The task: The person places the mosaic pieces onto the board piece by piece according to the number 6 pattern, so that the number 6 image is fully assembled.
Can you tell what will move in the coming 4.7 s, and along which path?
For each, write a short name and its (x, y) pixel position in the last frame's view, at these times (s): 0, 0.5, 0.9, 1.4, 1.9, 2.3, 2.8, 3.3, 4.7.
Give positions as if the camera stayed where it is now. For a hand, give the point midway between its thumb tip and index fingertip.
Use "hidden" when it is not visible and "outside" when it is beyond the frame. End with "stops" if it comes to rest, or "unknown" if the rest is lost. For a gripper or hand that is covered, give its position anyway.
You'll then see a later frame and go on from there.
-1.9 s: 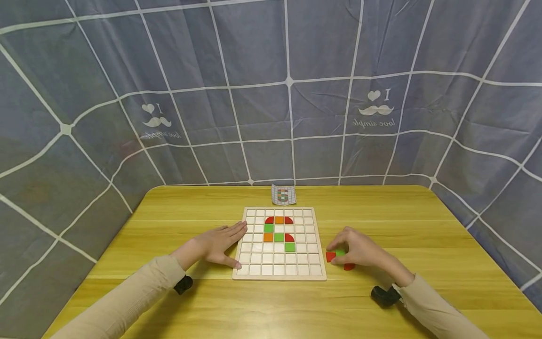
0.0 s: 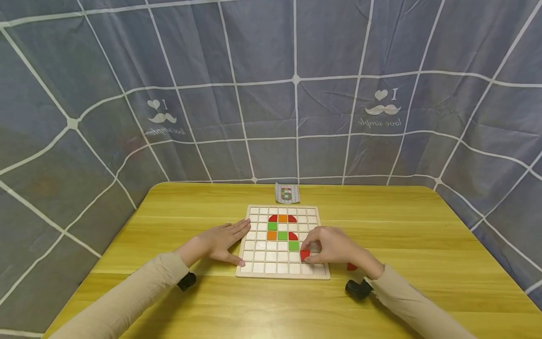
red quarter-circle mosaic piece: (305, 254) (296, 254) stops
right hand: (301, 258) (292, 257) (291, 257) (290, 258) (292, 257) (297, 252) (320, 245) (340, 246) (337, 253)

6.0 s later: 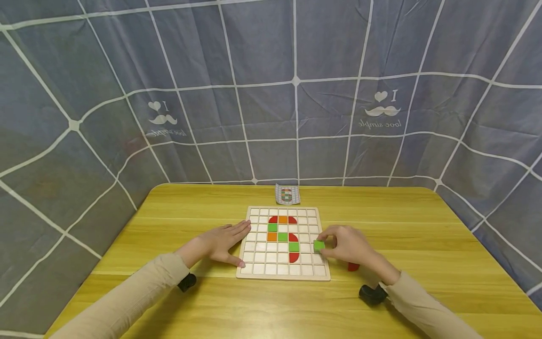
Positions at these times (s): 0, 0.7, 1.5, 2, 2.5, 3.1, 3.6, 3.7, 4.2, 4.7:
green square mosaic piece: (319, 246) (297, 244) (285, 252) (283, 254) stops
right hand: (316, 248) (295, 246) (282, 254) (280, 257) (279, 259) (283, 257) (302, 249) (307, 248) (332, 253) (346, 264)

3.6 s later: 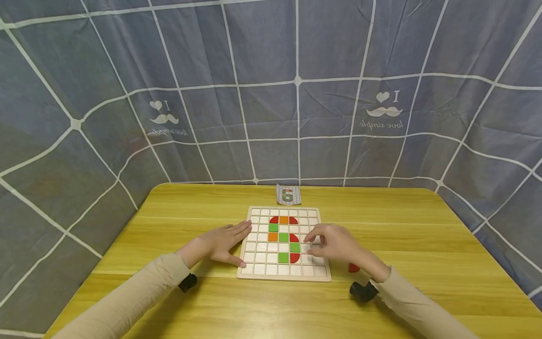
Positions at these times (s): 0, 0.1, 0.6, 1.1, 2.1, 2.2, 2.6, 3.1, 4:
red quarter-circle mosaic piece: (354, 267) (354, 267) (354, 267) (354, 267) (352, 266) (351, 266) (341, 260) (338, 259) (329, 246)
right hand: (304, 249) (308, 248) (333, 253) (347, 265) (348, 267) (347, 267) (340, 263) (337, 262) (327, 251)

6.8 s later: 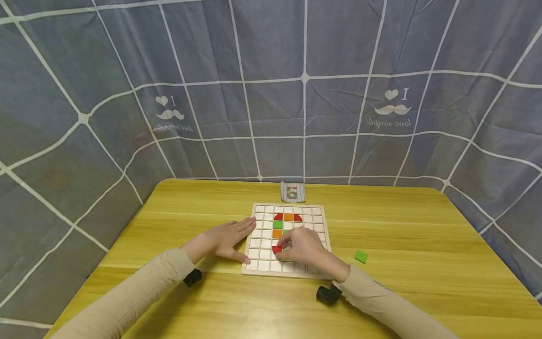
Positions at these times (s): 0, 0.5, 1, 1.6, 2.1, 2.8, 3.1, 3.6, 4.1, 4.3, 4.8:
right hand: (274, 253) (274, 255) (274, 256) (276, 253) (296, 243) (336, 241) (350, 247) (360, 257) (360, 258) (359, 257) (351, 253)

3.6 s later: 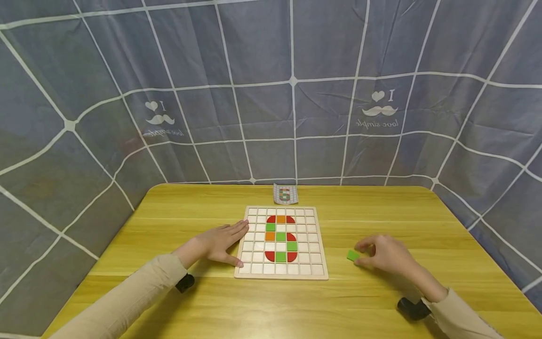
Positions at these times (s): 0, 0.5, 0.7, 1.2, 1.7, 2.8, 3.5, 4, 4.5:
green square mosaic piece: (353, 256) (353, 255) (352, 255) (344, 251) (326, 243) (282, 242) (270, 244) (269, 245) hidden
right hand: (352, 257) (352, 258) (351, 257) (343, 253) (324, 246) (279, 246) (269, 247) (268, 248) unknown

